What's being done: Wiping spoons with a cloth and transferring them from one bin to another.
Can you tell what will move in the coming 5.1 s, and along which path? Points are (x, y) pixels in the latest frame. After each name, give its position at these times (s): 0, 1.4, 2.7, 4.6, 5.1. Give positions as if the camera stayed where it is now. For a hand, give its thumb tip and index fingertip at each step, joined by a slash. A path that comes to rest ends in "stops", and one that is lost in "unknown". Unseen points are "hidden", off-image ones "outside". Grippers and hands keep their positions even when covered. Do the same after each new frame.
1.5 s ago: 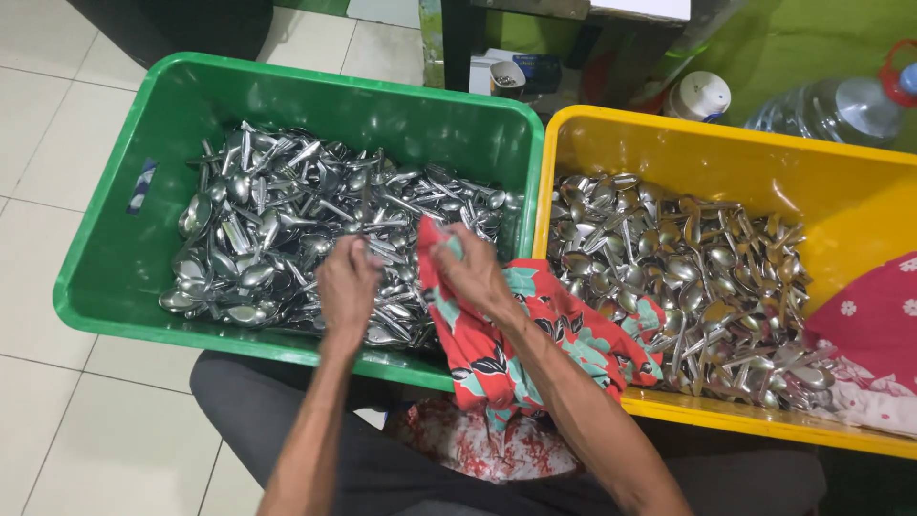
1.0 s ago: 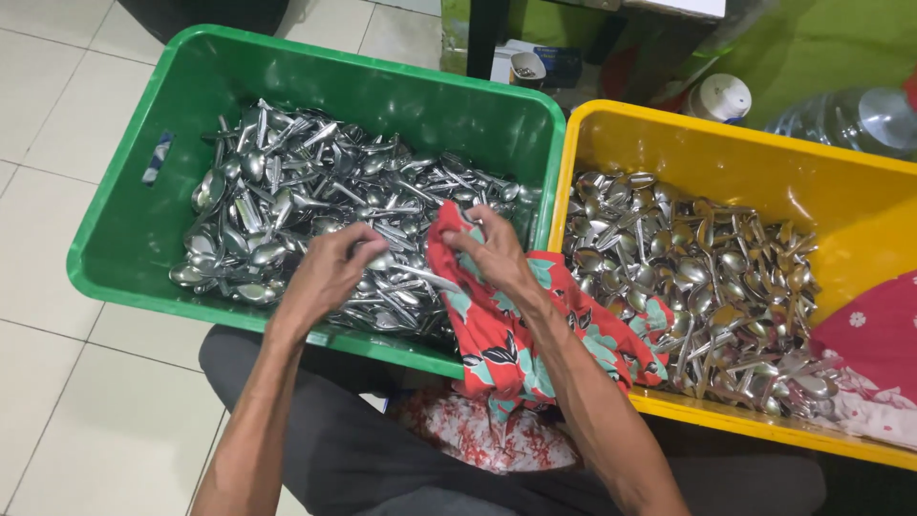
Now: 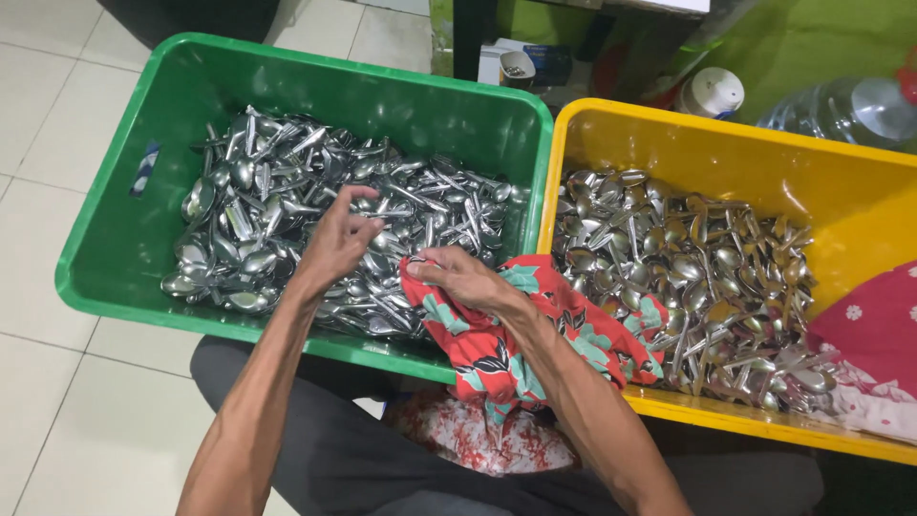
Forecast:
red floral cloth: (527, 333) (550, 330) (547, 330) (538, 301) (525, 297)
steel spoon: (413, 259) (427, 255) (435, 278) hidden hidden
steel spoon: hidden hidden hidden (374, 243) (362, 227)
left hand: (378, 229)/(378, 201) (416, 270)/(432, 287) (413, 228)/(435, 219) (240, 498)/(246, 496) (249, 450)/(251, 447)
right hand: (418, 267)/(417, 275) (431, 231)/(436, 234) (408, 247)/(417, 250) (382, 265)/(395, 262) (380, 241)/(384, 244)

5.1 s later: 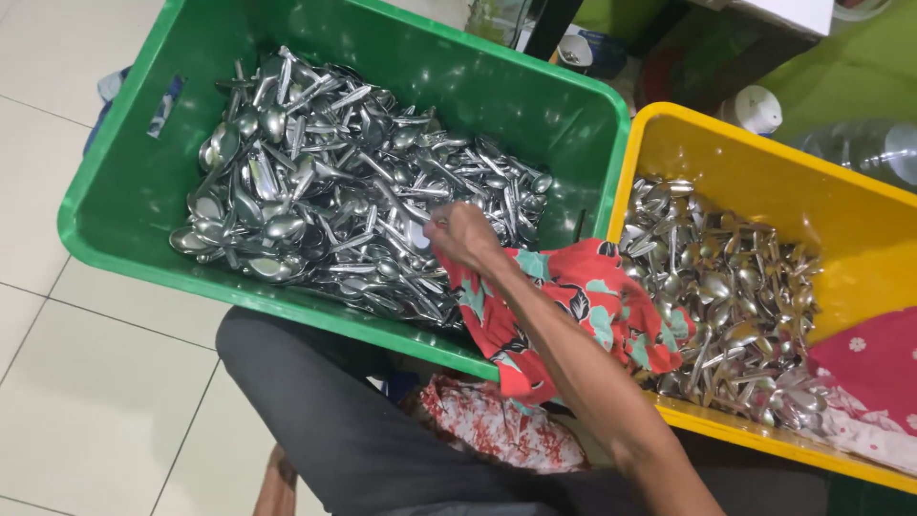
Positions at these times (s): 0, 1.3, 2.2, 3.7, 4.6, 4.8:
red floral cloth: (573, 312) (589, 324) (590, 327) (593, 329) stops
steel spoon: (407, 218) (457, 236) (450, 238) (471, 229) (426, 213) (454, 252)
left hand: (244, 431)/(245, 427) (433, 266)/(442, 287) (434, 261)/(446, 274) (444, 279)/(440, 261) (434, 224)/(445, 218) (448, 245)/(459, 249)
right hand: (427, 236)/(427, 238) (454, 262)/(452, 261) (519, 215)/(522, 207) (522, 210)/(521, 217) (493, 251)/(493, 245) (498, 238)/(491, 220)

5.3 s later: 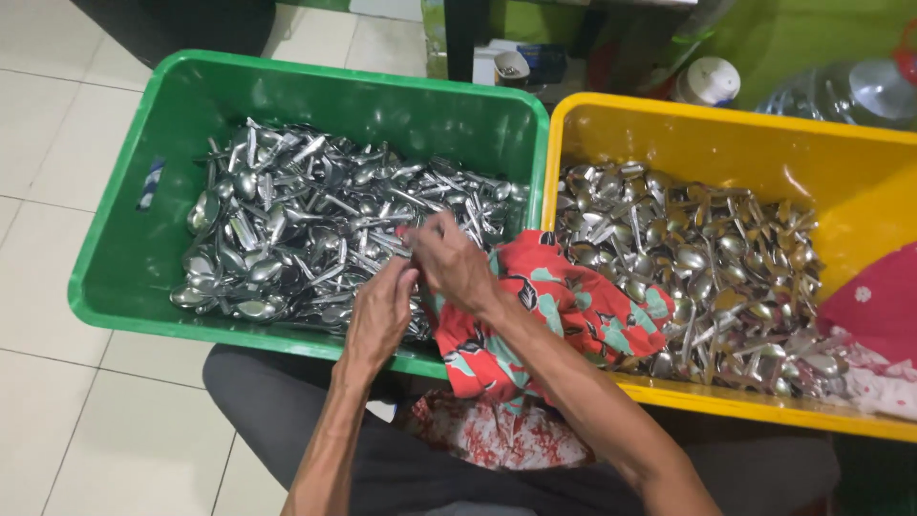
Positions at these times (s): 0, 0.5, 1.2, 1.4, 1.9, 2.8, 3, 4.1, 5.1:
red floral cloth: (545, 308) (541, 304) (535, 304) (538, 303) (533, 314) (540, 312) (530, 307) (545, 308) (522, 307)
steel spoon: (413, 258) (402, 253) (400, 258) (394, 265) (396, 250) (333, 222) (371, 257) (424, 258) (690, 270)
left hand: (408, 276)/(417, 277) (404, 279)/(390, 262) (390, 287)/(388, 267) (373, 281)/(368, 256) (390, 245)/(394, 261) (319, 206)/(331, 187) (347, 213)/(383, 207) (410, 227)/(438, 210) (386, 186)/(380, 161)
right hand: (412, 246)/(406, 239) (410, 263)/(404, 265) (464, 210)/(474, 204) (463, 231)/(463, 212) (441, 226)/(428, 234) (411, 267)/(407, 272) (418, 252)/(422, 221) (429, 239)/(425, 233) (443, 239)/(435, 247)

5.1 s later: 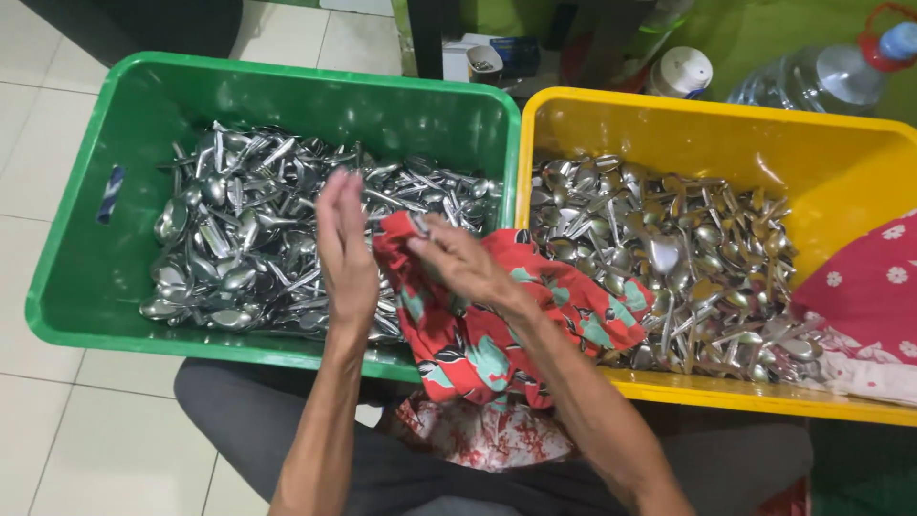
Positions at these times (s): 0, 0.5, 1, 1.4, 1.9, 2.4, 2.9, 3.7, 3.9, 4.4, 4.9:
red floral cloth: (502, 312) (497, 298) (514, 311) (539, 310) (520, 325) (513, 307) (522, 303) (529, 313) (521, 321) stops
steel spoon: hidden hidden hidden hidden hidden hidden hidden (296, 259) (303, 257) (339, 249) (393, 236)
left hand: (353, 198)/(348, 171) (401, 267)/(419, 256) (405, 262)/(413, 262) (468, 338)/(488, 324) (464, 311)/(469, 274) (494, 358)/(479, 366) (364, 264)/(364, 264) (317, 280)/(309, 263) (335, 291)/(320, 282) (346, 265)/(352, 268) (375, 274)/(389, 285)
right hand: (419, 247)/(411, 255) (492, 217)/(503, 229) (555, 230)/(509, 231) (555, 196)/(557, 196) (516, 310)/(491, 292) (454, 186)/(459, 190) (442, 185)/(432, 178) (440, 197)/(429, 206) (428, 204)/(429, 217) (435, 209)/(440, 199) (428, 213)/(433, 202)

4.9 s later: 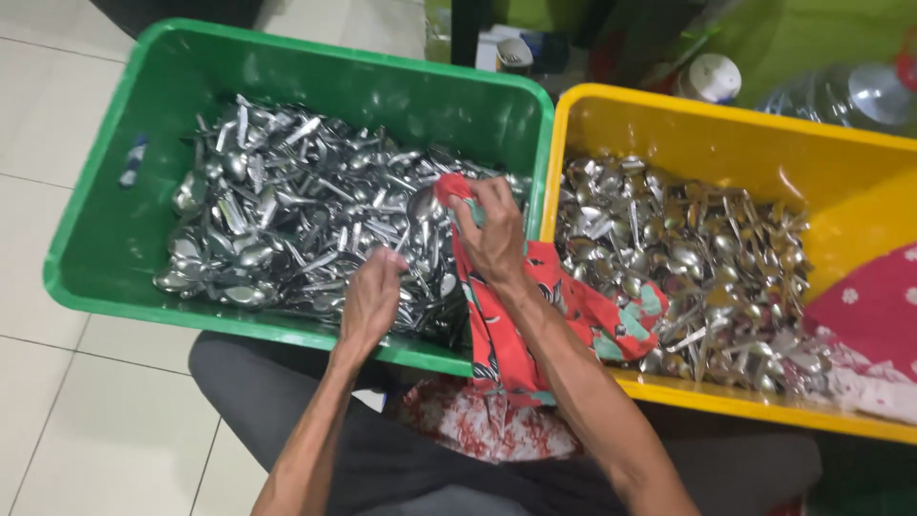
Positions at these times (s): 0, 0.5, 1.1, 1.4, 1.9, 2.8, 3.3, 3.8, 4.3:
steel spoon: (415, 222) (422, 243) (427, 240) (431, 235) (429, 231) (445, 228) (437, 204) (424, 189) (441, 201)
left hand: (396, 259)/(408, 272) (405, 266)/(422, 280) (405, 267)/(422, 283) (402, 269)/(419, 273) (408, 269)/(423, 281) (416, 272)/(430, 285) (405, 260)/(426, 271) (401, 253)/(423, 261) (419, 249)/(435, 274)
right hand: (453, 201)/(459, 191) (439, 222)/(436, 215) (453, 205)/(454, 199) (474, 191)/(476, 186) (446, 205)/(439, 196) (457, 189)/(470, 181) (424, 223)/(416, 213) (443, 209)/(445, 218) (444, 214)/(439, 203)

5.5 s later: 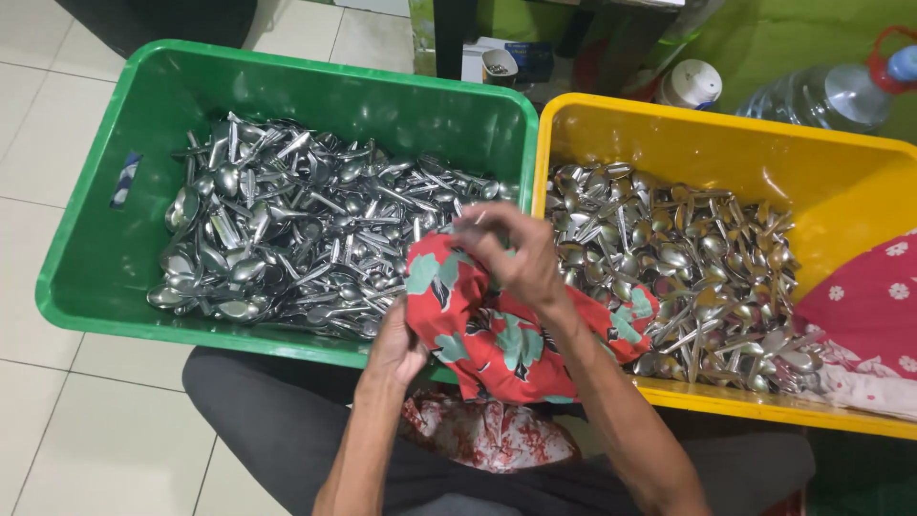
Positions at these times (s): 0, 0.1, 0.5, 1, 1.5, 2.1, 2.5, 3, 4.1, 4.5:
red floral cloth: (509, 322) (510, 330) (522, 328) (520, 323) (514, 310) (515, 318) (519, 331) (528, 313) (540, 329) (513, 328)
steel spoon: (461, 229) (456, 261) (459, 245) (435, 251) (466, 314) (507, 254) hidden hidden hidden hidden
steel spoon: hidden hidden hidden hidden hidden hidden hidden (491, 321) (602, 265) hidden
left hand: (426, 292)/(435, 275) (430, 291)/(439, 277) (450, 291)/(454, 287) (463, 281)/(458, 282) (440, 266)/(448, 274) (467, 283)/(471, 303) (492, 309)/(484, 322) (452, 289)/(463, 294) (532, 340)/(524, 361) (401, 286)/(487, 265)
right hand: (460, 235)/(457, 217) (461, 267)/(448, 254) (481, 285)/(458, 282) (476, 306)/(491, 330) (492, 348)/(516, 376) (520, 310)/(521, 346) (497, 278)/(500, 240) (503, 340)/(500, 354) (652, 190)/(637, 204) (521, 294)/(497, 243)

